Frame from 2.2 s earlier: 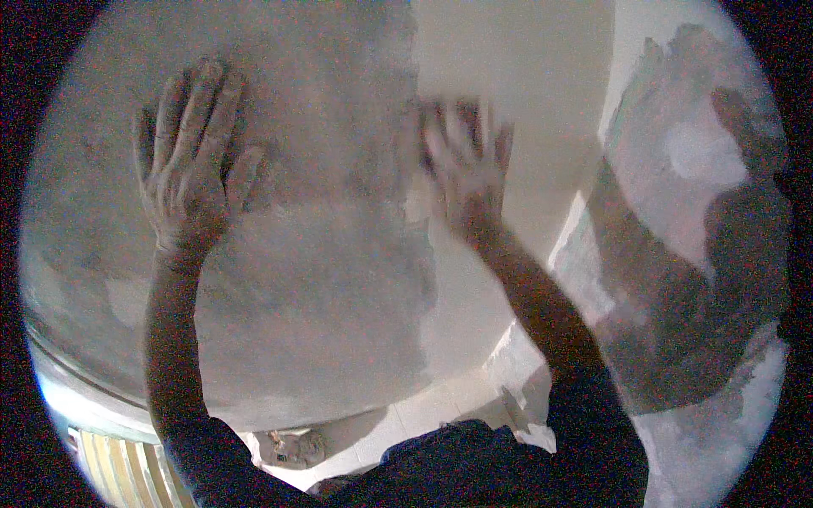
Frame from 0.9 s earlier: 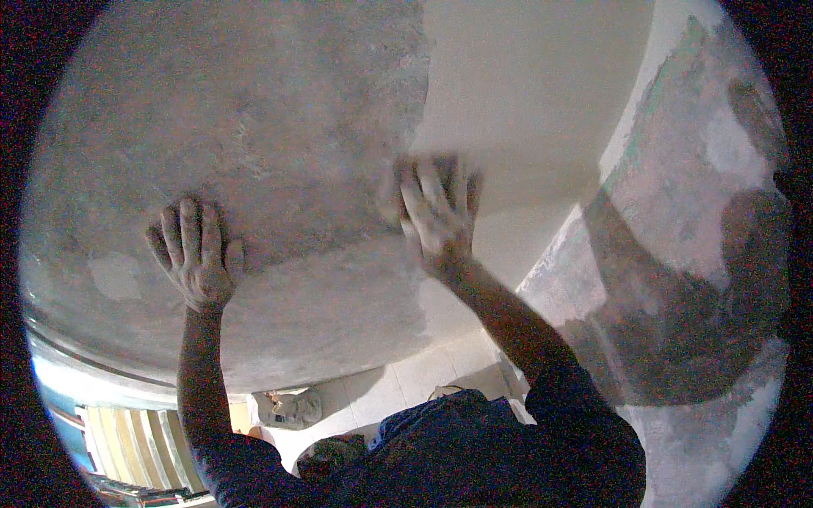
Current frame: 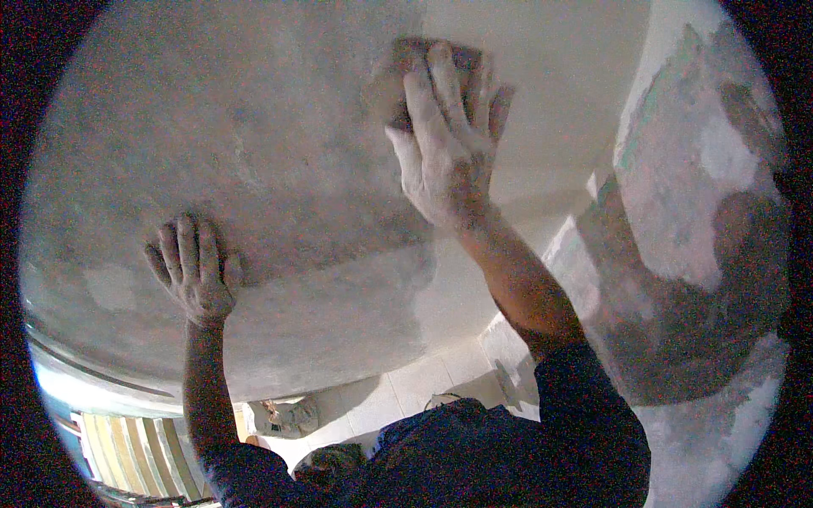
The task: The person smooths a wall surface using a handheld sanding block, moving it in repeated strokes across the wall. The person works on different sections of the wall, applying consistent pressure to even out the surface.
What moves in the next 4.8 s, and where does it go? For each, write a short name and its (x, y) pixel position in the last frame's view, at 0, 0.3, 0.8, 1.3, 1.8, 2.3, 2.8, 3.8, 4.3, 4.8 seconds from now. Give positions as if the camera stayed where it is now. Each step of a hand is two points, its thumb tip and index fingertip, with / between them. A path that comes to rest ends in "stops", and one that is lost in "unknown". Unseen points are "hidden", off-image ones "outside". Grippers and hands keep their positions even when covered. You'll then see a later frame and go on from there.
reddish-brown sanding pad: (429, 84) (435, 155) (438, 64) (437, 9) (430, 38) (414, 200) outside hidden hidden hidden
left hand: (231, 250)/(204, 218) (231, 249)/(206, 217) (243, 254)/(218, 226) (239, 254)/(216, 228) (229, 220)/(207, 190) (197, 216)/(173, 182) (186, 243)/(168, 218) (211, 275)/(191, 253) (221, 278)/(201, 258) (228, 271)/(208, 252)
right hand: (402, 157)/(414, 98) (400, 187)/(404, 136) (401, 109)/(410, 41) (397, 64)/outside (396, 85)/(401, 27) (386, 213)/(381, 181) outside unknown

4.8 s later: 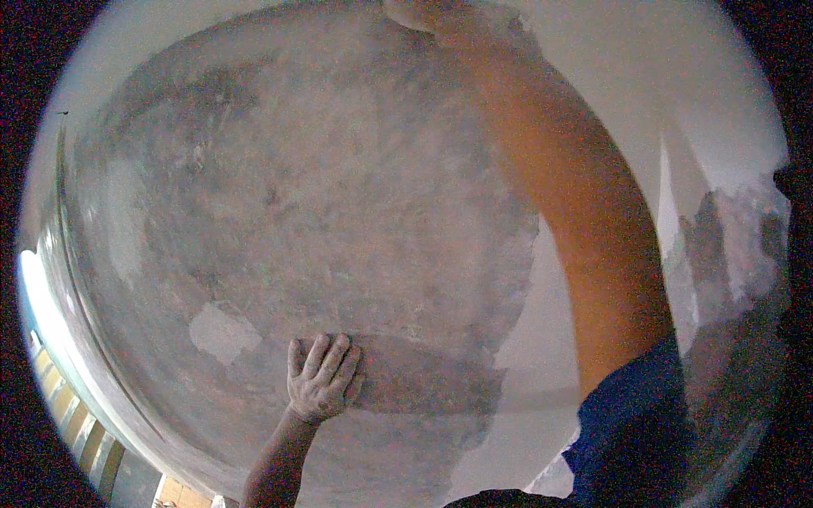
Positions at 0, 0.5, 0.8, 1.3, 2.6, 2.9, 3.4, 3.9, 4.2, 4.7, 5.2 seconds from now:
reddish-brown sanding pad: (342, 1) outside (411, 12) (586, 96) hidden (506, 337) (503, 343) (459, 395) (457, 424) (293, 168) (210, 20)
left hand: (358, 371)/(355, 350) (363, 366)/(360, 346) (362, 368)/(359, 349) (339, 377)/(327, 347) (331, 375)/(292, 324) (344, 384)/(315, 342) (342, 392)/(316, 356) (379, 414)/(346, 371) (468, 439)/(447, 392) (318, 195)/(324, 146) (251, 11)/outside
right hand: outside outside outside (566, 116)/(568, 77) (545, 327)/(566, 292) (505, 353)/(505, 326) (498, 362)/(501, 339) (464, 417)/(450, 394) (477, 419)/(457, 388) (573, 327)/(591, 300) (564, 340)/(584, 311)

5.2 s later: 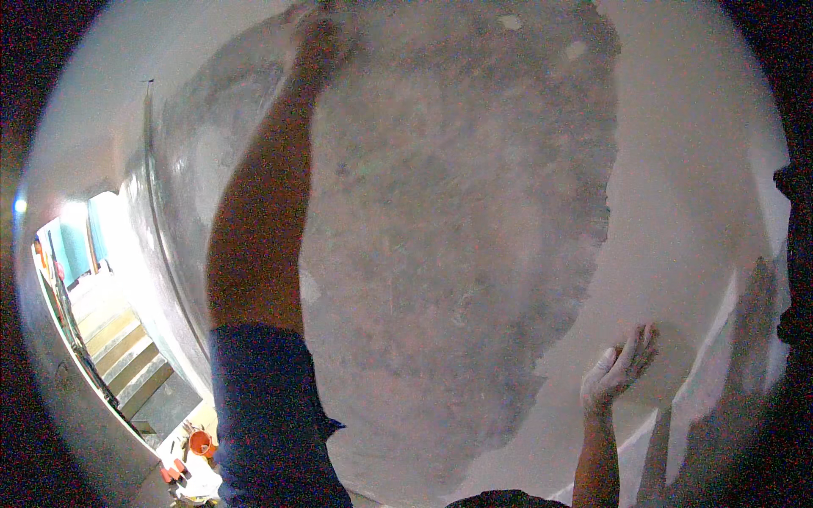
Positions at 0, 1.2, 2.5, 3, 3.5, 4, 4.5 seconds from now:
reddish-brown sanding pad: (320, 18) outside hidden hidden outside outside (331, 21)
left hand: (357, 12)/outside outside outside outside outside outside (373, 15)/outside
right hand: (615, 349)/(640, 326) (604, 361)/(630, 339) (592, 363)/(616, 341) (589, 360)/(612, 339) (587, 357)/(609, 336) (582, 362)/(602, 343) (594, 366)/(616, 345)

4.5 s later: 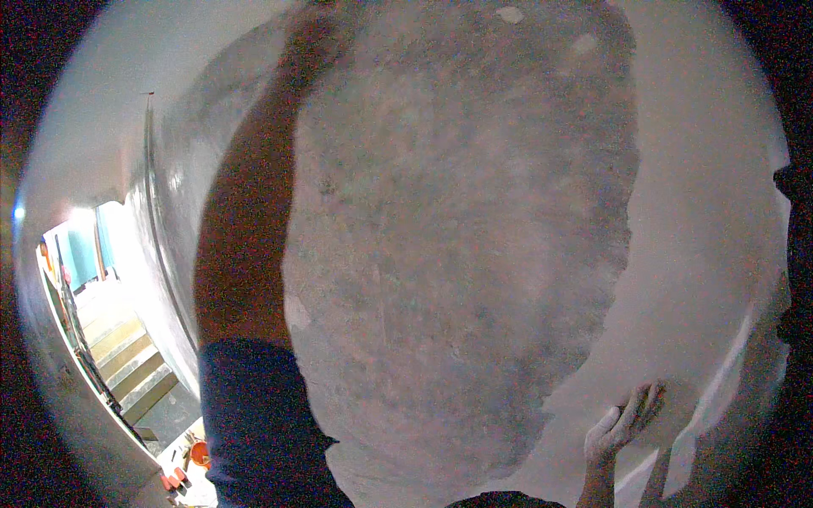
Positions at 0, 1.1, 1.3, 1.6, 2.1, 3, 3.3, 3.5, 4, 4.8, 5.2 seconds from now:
reddish-brown sanding pad: (320, 13) (248, 27) outside (599, 0) (259, 79) (321, 188) (294, 153) (258, 201) (269, 251) (294, 299) (333, 348)
left hand: (368, 4)/outside (262, 53)/(257, 45) (348, 3)/outside (593, 29)/outside (292, 93)/(283, 74) (327, 217)/(310, 182) (301, 168)/(290, 133) (282, 212)/(264, 184) (293, 271)/(279, 244) (319, 307)/(302, 277) (356, 357)/(341, 332)
right hand: (619, 408)/(644, 384) (617, 406)/(643, 383) (601, 407)/(627, 383) (604, 409)/(629, 386) (618, 422)/(645, 399) (624, 413)/(649, 390) (628, 414)/(650, 392) (630, 408)/(650, 387) (624, 409)/(644, 388) (631, 404)/(654, 386) (625, 403)/(645, 386)

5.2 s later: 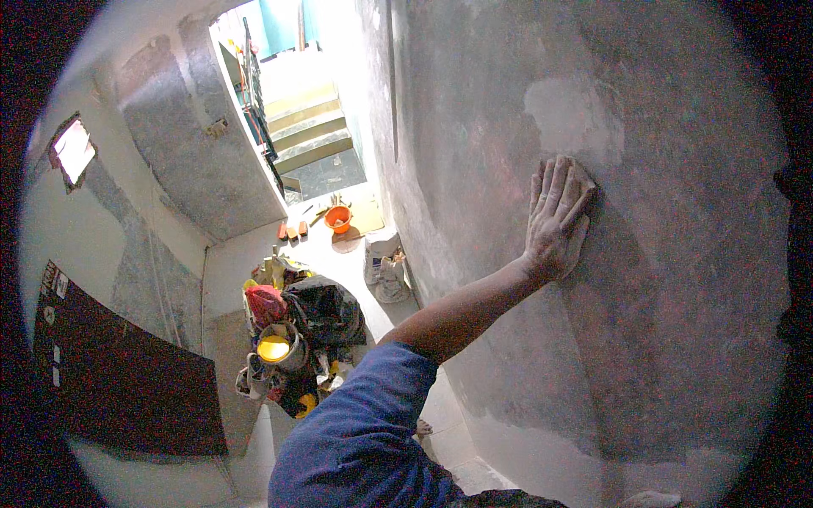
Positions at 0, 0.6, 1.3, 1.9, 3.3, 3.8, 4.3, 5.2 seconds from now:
reddish-brown sanding pad: (568, 192) (579, 212) (588, 218) (583, 214) (585, 216) (583, 214) (583, 213) (578, 207)
left hand: (583, 218)/(590, 182) (597, 240)/(600, 205) (605, 249)/(609, 215) (601, 245)/(606, 212) (601, 247)/(606, 213) (600, 247)/(606, 212) (601, 246)/(606, 213) (594, 224)/(602, 190)

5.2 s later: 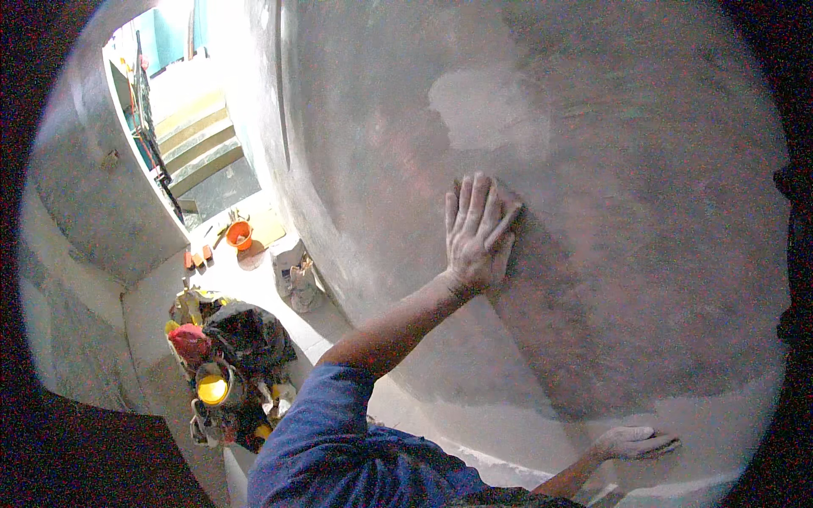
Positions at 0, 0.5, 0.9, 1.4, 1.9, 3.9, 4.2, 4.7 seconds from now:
reddish-brown sanding pad: (490, 207) (479, 214) (459, 161) (446, 167) (437, 143) (546, 250) (499, 13) (528, 48)
left hand: (511, 222)/(517, 186) (502, 221)/(514, 187) (485, 181)/(483, 140) (465, 178)/(460, 142) (459, 160)/(457, 126) (555, 237)/(585, 209) (526, 37)/outside (577, 95)/(571, 43)

